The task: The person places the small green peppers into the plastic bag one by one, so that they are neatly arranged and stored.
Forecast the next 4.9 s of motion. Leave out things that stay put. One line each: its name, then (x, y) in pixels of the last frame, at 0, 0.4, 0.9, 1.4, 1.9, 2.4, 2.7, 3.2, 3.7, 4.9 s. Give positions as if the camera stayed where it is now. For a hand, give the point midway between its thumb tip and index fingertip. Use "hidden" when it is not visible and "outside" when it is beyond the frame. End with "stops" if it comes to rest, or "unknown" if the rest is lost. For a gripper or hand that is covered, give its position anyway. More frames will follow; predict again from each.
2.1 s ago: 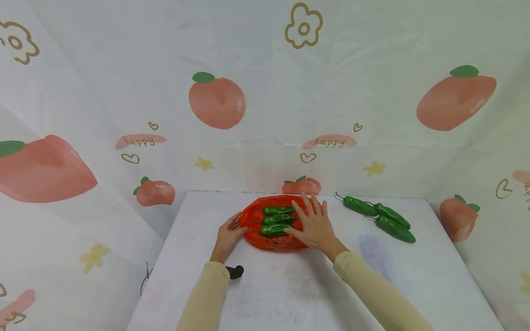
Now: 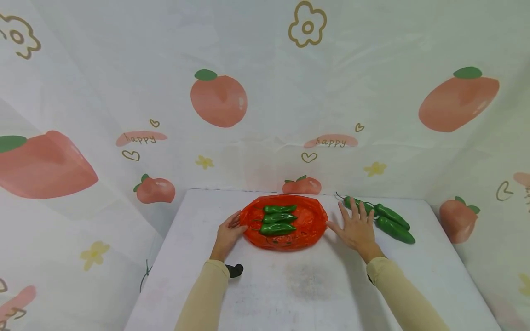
small green pepper: (395, 230) (395, 230) (395, 230) (395, 230) (394, 227) (393, 228) (392, 228) (390, 229) (388, 231) (380, 219)
right hand: (334, 213) (344, 215) (360, 218) (378, 222) (391, 224) (394, 228) (395, 229) (395, 233) (393, 235) (379, 221)

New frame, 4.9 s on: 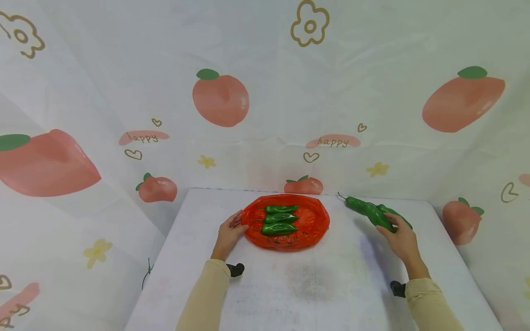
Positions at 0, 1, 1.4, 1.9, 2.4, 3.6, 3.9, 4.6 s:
small green pepper: (382, 220) (366, 213) (358, 212) (346, 211) (336, 206) (308, 206) (303, 207) (288, 207)
right hand: (381, 222) (367, 215) (362, 212) (356, 210) (346, 206) (318, 204) (312, 204) (298, 204)

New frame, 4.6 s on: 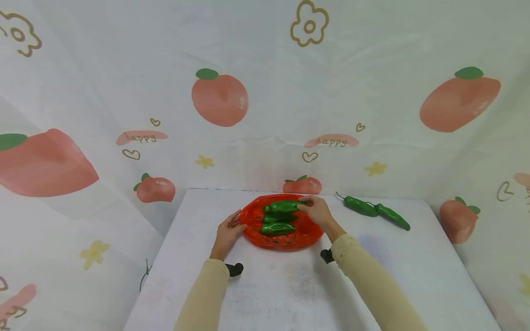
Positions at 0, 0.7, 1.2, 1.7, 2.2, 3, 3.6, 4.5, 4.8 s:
right hand: (296, 204) (288, 205) (286, 207) (287, 208) (285, 208) (287, 202) unknown

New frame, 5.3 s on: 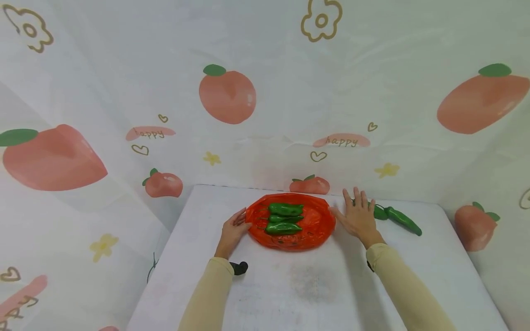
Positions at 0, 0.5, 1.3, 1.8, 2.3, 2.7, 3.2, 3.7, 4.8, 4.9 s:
small green pepper: (373, 211) (373, 211) (373, 211) (367, 208) (365, 211) (364, 215) (362, 211) (359, 208) (338, 204) (336, 204)
right hand: (337, 200) (347, 203) (364, 207) (366, 208) (367, 215) (366, 217) (363, 213) (361, 211) (341, 207) (338, 207)

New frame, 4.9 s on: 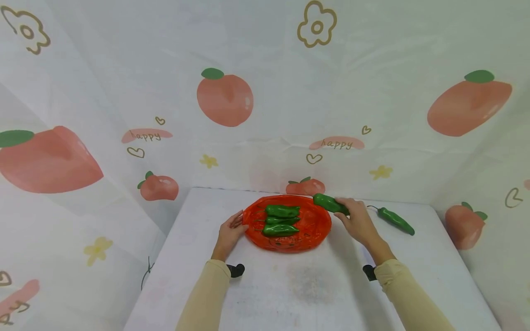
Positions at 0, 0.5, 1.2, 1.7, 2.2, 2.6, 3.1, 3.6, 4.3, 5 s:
small green pepper: (332, 205) (320, 207) (305, 210) (292, 215) (283, 219) stops
right hand: (334, 208) (323, 211) (308, 213) (294, 219) (286, 222) (282, 223) (281, 224) (280, 223) (281, 216) (289, 211)

